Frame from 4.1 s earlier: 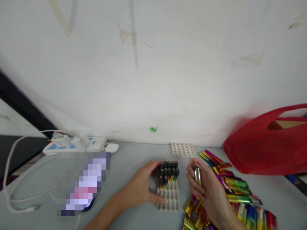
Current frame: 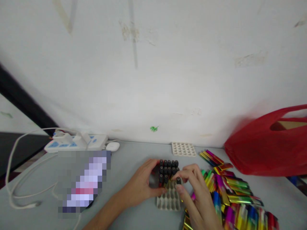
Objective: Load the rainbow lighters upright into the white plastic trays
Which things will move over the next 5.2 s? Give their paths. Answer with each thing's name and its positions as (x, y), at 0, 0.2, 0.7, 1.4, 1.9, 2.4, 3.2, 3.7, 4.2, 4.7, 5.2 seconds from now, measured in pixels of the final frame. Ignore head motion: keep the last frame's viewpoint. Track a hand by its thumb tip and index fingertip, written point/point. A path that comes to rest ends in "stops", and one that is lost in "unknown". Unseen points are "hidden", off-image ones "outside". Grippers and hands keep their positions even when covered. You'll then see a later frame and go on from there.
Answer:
gold and silver lighter: (177, 183) (175, 181) (170, 182) (170, 178) stops
blue and green lighter: (207, 158) (207, 158) (207, 158) (207, 158) (202, 161) (198, 162) (192, 172) (184, 176) (184, 171) (185, 163) (197, 173)
right hand: (180, 183)/(173, 182) (176, 184)/(171, 180) (171, 185)/(167, 179) (175, 183)/(169, 174) (193, 167)/(196, 156) (199, 168)/(197, 161) (193, 171)/(188, 163) (189, 180)/(179, 162) (187, 174)/(180, 162) (188, 165)/(184, 159) (195, 161)/(183, 173)

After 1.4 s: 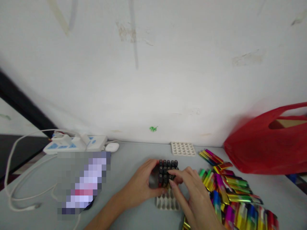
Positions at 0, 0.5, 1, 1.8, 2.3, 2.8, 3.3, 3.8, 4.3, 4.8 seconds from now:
blue and green lighter: (206, 158) (201, 160) (198, 161) (191, 172) (184, 175) (184, 171) (185, 163) (196, 172) (187, 178) (187, 183)
right hand: (175, 182)/(168, 174) (193, 166)/(196, 155) (198, 168)/(197, 161) (192, 171)/(188, 162) (189, 179)/(179, 162) (187, 174)/(180, 162) (188, 164)/(184, 159) (194, 161)/(182, 173) (185, 167)/(181, 185) (180, 170)/(186, 193)

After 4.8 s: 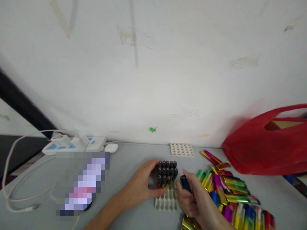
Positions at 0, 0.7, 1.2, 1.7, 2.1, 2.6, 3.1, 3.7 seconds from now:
blue and green lighter: (185, 183) (184, 184) (186, 184) (184, 183) (178, 188) (174, 180) stops
right hand: (179, 170)/(184, 194) (178, 169)/(182, 194) (180, 171)/(184, 196) (181, 173)/(180, 189) (176, 177)/(176, 183) (172, 179)/(172, 177) (179, 172)/(176, 174) (194, 178)/(193, 173)

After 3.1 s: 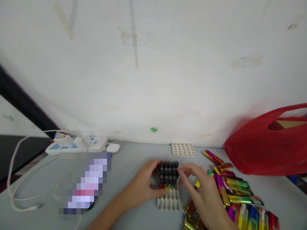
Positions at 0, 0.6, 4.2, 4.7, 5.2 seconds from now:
right hand: (181, 172)/(178, 173) (196, 178)/(195, 172) unknown

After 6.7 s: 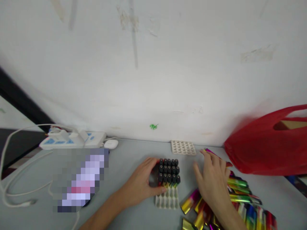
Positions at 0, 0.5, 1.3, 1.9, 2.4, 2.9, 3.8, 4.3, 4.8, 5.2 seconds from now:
red and gold lighter: (203, 161) (199, 164) (190, 163) (200, 180) (193, 175) (191, 176) (190, 176) (189, 175) (189, 173) (188, 172)
left hand: (165, 192)/(164, 168) (165, 194)/(164, 167) (167, 220)/(161, 152) (164, 208)/(159, 150) (166, 208)/(161, 151) (165, 208)/(161, 153) stops
right hand: (196, 161)/(197, 154) (206, 167)/(199, 161) (184, 162)/(186, 159) (193, 157)/(193, 172) (189, 160)/(188, 169) (188, 163)/(193, 187) (186, 165)/(188, 185) unknown

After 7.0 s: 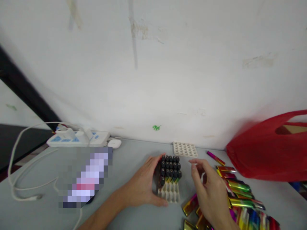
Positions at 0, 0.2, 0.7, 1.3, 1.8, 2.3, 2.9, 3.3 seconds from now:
purple and gold lighter: (216, 158) (216, 158) (216, 158) (197, 166) (188, 174) (203, 172) hidden hidden
right hand: (192, 167)/(189, 166) (197, 163)/(197, 162) (201, 164)/(211, 154) (198, 166)/(193, 165) (184, 172)/(182, 172) (200, 160)/(199, 149) (204, 157)/(203, 183) (199, 162)/(201, 190)

